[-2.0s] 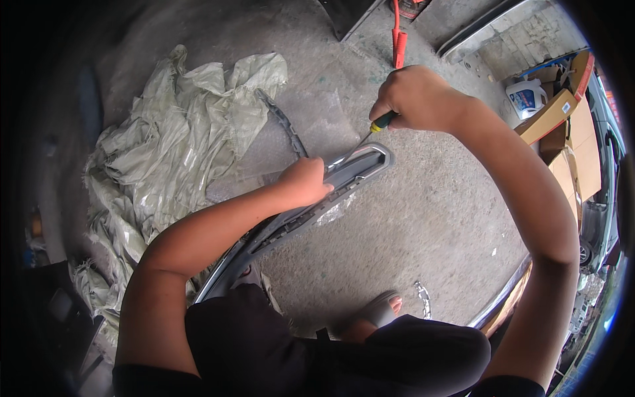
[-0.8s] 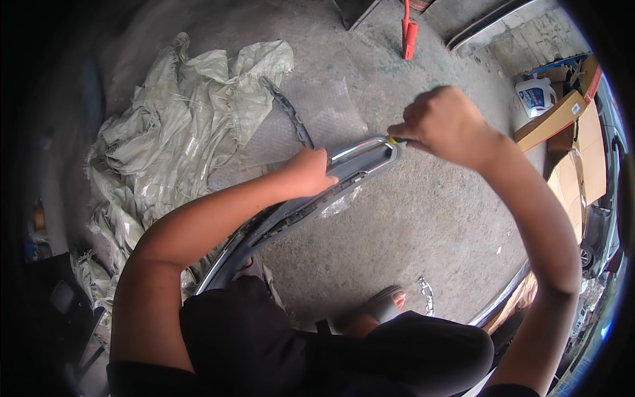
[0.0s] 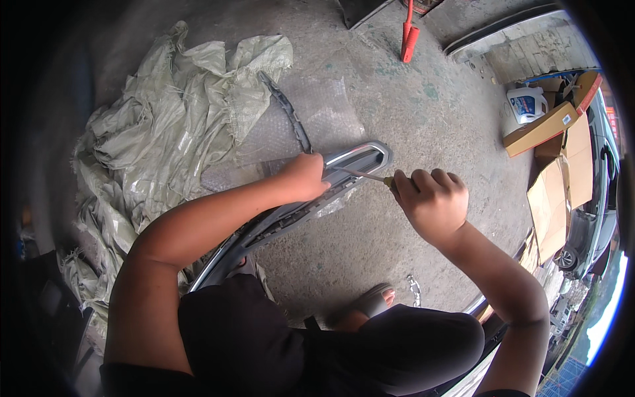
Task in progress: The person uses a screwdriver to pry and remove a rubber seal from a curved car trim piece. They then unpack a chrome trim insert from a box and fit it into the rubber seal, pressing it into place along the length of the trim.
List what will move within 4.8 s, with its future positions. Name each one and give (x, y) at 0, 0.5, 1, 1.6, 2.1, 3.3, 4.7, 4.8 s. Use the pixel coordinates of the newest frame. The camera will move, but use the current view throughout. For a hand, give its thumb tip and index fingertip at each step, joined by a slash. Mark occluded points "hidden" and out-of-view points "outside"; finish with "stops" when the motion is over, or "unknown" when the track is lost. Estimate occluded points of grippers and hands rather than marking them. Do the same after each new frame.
screwdriver with green and yellow handle: (388, 182) (391, 195) (400, 185) (377, 145) (383, 193) (391, 184) (429, 184) (428, 176)
U-shaped chrome trim insert: (367, 149) (366, 149) (368, 146) (361, 150) (365, 150) (365, 152) (373, 159) (377, 159)
right hand: (404, 186)/(402, 176) (400, 201)/(406, 193) (414, 197)/(414, 182) (390, 150)/(391, 136) (392, 204)/(396, 191) (400, 190)/(405, 199) (433, 193)/(435, 193) (433, 182)/(439, 188)

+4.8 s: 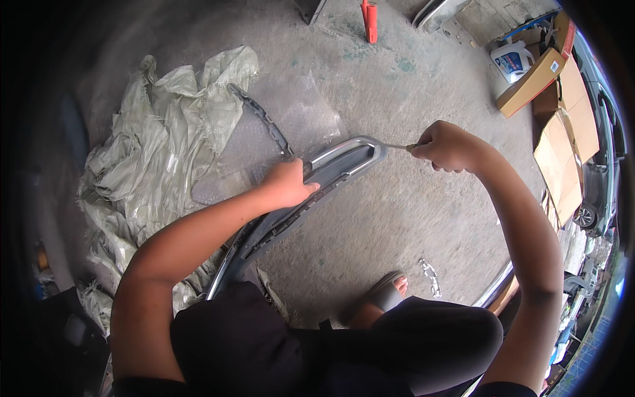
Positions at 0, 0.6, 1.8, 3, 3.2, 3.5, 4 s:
screwdriver with green and yellow handle: (409, 148) (393, 141) (420, 170) (387, 202) (384, 207) (382, 211) (420, 215)
long curved dark bumper trim: (266, 224) (264, 230) (266, 217) (268, 218) (265, 218) (270, 211) (264, 201)
U-shaped chrome trim insert: (357, 143) (358, 146) (351, 146) (352, 150) (348, 153) (346, 153) (347, 143)
left hand: (315, 186)/(295, 171) (314, 188)/(295, 175) (306, 188)/(288, 172) (307, 190)/(294, 177) (303, 190)/(292, 178) (302, 189)/(291, 174) (301, 183)/(288, 169)
right hand: (415, 153)/(424, 158) (397, 142)/(410, 148) (420, 169)/(416, 174) (384, 207)/(389, 209) (379, 212)/(381, 218) (369, 210)/(372, 221) (394, 203)/(413, 226)

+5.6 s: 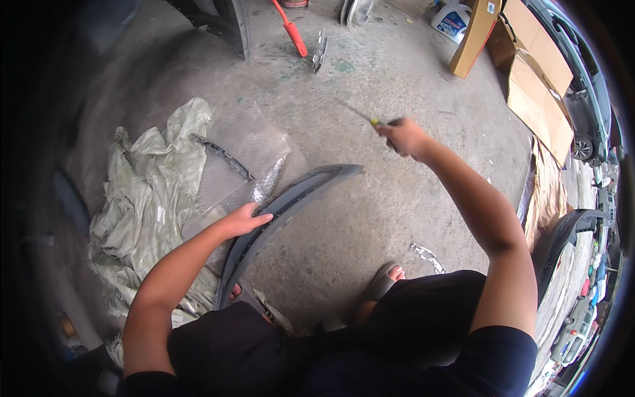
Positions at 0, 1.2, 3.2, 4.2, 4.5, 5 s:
screwdriver with green and yellow handle: (372, 121) (383, 134) stops
long curved dark bumper trim: (250, 236) outside stops
left hand: (272, 216)/(264, 208) (67, 176)/(141, 112) outside outside (536, 392)/(533, 396) outside
right hand: (376, 125)/(384, 137) (474, 228)/(466, 220) (583, 287)/(583, 285) (553, 267)/(543, 269) (566, 178)/(557, 179) (582, 237)/(556, 235)

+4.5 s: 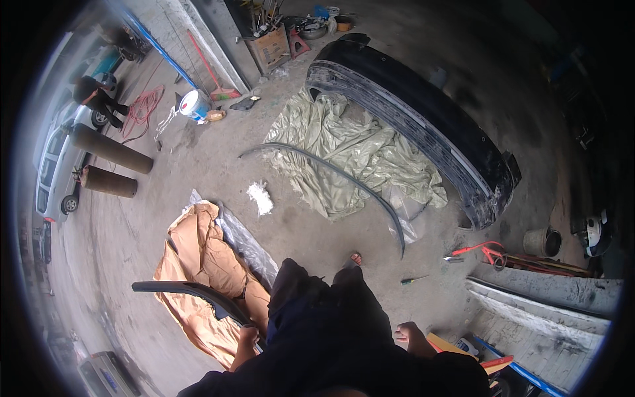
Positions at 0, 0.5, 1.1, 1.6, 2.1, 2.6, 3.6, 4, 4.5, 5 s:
left hand: (257, 331)/(258, 327) (258, 278)/(259, 275) (254, 287)/(255, 285) (330, 336)/(330, 340) (370, 336)/(375, 336) (266, 335)/(268, 336) (264, 298)/(268, 298) (329, 344)/(335, 344) (223, 202)/(228, 209) (293, 319)/(299, 323)
right hand: (396, 330)/(395, 328) (407, 284)/(406, 279) (365, 210)/(363, 207) (369, 169)/(365, 168) (362, 195)/(358, 195) (342, 194)/(341, 194) (291, 189)/(285, 186) (371, 181)/(374, 184) (253, 177)/(263, 188) (391, 190)/(395, 194)

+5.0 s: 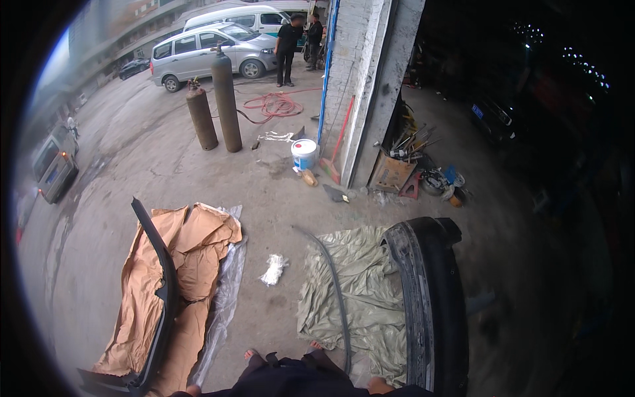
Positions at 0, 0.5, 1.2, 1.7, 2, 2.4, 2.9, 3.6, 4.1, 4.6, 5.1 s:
long curved dark bumper trim: (342, 303) (342, 303) (342, 303) (342, 303) (346, 308) (341, 306) (339, 303) (344, 294) (347, 309) (209, 288) (149, 313)
left hand: (202, 365)/(202, 370) (214, 305)/(214, 306) (163, 361)/(164, 365) (264, 355)/(263, 351) (265, 375)/(263, 371) (263, 393)/(262, 391) (259, 388)/(258, 388) (263, 386)/(263, 386) (243, 361)/(244, 361) (179, 305)/(192, 304) (125, 338)/(137, 332)
right hand: (360, 366)/(359, 371) (358, 339)/(359, 336) outside outside (345, 365)/(350, 365) (339, 352)/(351, 348) (343, 355)/(356, 351) (354, 351)/(361, 350) (373, 372)/(387, 367) (289, 368)/(301, 351) (199, 305)/(188, 292)

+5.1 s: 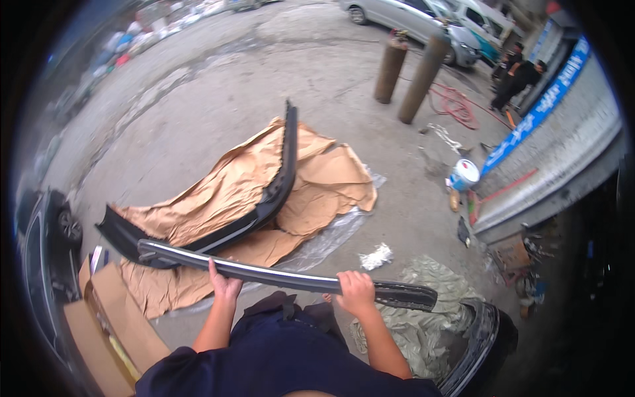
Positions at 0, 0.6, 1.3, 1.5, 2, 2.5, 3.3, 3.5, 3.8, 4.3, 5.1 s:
long curved dark bumper trim: (283, 279) (253, 246) (240, 217) (238, 214) (244, 219) (246, 230) (233, 236) (238, 236) stops
left hand: (209, 258)/(227, 259) (181, 269)/(194, 266) (190, 236)/(203, 237) (187, 230)/(201, 231) (199, 230)/(210, 233) (208, 236)/(219, 240) (219, 238)/(227, 249) (225, 244)/(232, 253) (216, 275)/(218, 276) (222, 209)/(226, 206) (295, 278)/(295, 276)
right hand: (339, 293)/(340, 277) (289, 251)/(289, 230) (293, 256)/(299, 253) (298, 254)/(302, 252) (315, 285)/(320, 286) (310, 307)/(315, 311) (308, 286)/(312, 288) (307, 298)/(311, 301) (309, 316)/(317, 312) (268, 366)/(275, 365) (215, 369)/(216, 369)

